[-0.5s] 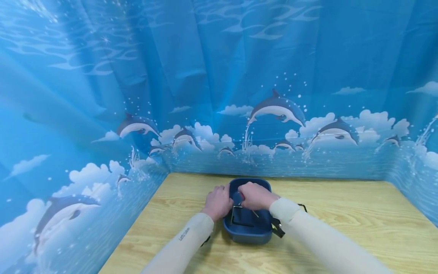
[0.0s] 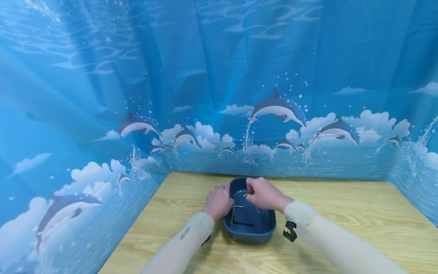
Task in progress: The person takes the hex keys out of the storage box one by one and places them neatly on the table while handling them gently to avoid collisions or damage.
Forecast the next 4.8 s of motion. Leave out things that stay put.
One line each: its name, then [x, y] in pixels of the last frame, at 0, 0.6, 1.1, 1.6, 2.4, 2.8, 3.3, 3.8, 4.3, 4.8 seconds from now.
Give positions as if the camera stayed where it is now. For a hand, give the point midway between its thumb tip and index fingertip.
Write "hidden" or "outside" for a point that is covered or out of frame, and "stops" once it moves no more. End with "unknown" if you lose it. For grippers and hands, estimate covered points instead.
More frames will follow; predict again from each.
silver hex key: [257, 209] [265, 207] [279, 207] [293, 209] [313, 215] [319, 220] [318, 219] [319, 218] [319, 218] hidden
right hand: [248, 196] [261, 193] [276, 193] [291, 196] [309, 205] [313, 208] [314, 209] [313, 208] [313, 207] [304, 202]

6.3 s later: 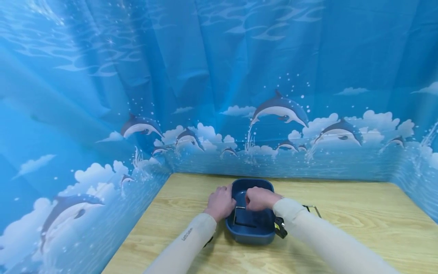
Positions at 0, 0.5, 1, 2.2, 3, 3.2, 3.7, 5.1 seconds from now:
black hex key: [245, 225] [245, 225] [245, 225] [249, 221] [253, 219] hidden hidden [288, 213]
right hand: [247, 210] [247, 218] [243, 221] [243, 220] [245, 216] [245, 213] [250, 205] [284, 201]

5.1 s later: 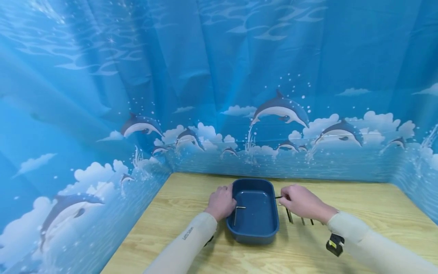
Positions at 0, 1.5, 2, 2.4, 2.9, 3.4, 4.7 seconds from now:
black hex key: [288, 213] [331, 223] [335, 225] [335, 224] [332, 221] [331, 220] [329, 218]
right hand: [285, 201] [327, 214] [331, 215] [332, 215] [329, 213] [326, 211] [302, 203]

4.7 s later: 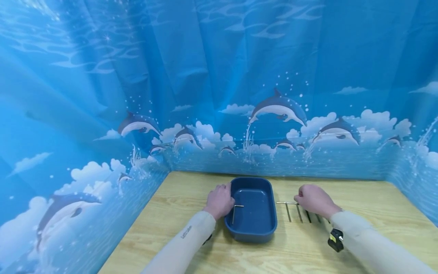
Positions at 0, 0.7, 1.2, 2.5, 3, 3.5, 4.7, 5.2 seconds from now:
right hand: [300, 201] [265, 189] [248, 188] [235, 209] [237, 208] [240, 208] [245, 203] [251, 201]

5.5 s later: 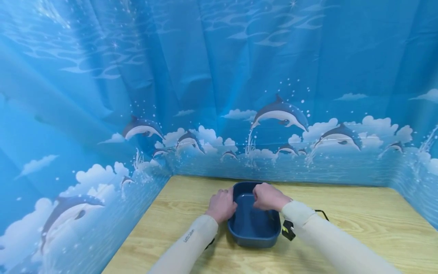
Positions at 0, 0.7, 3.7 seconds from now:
right hand: [258, 204] [279, 204] unknown

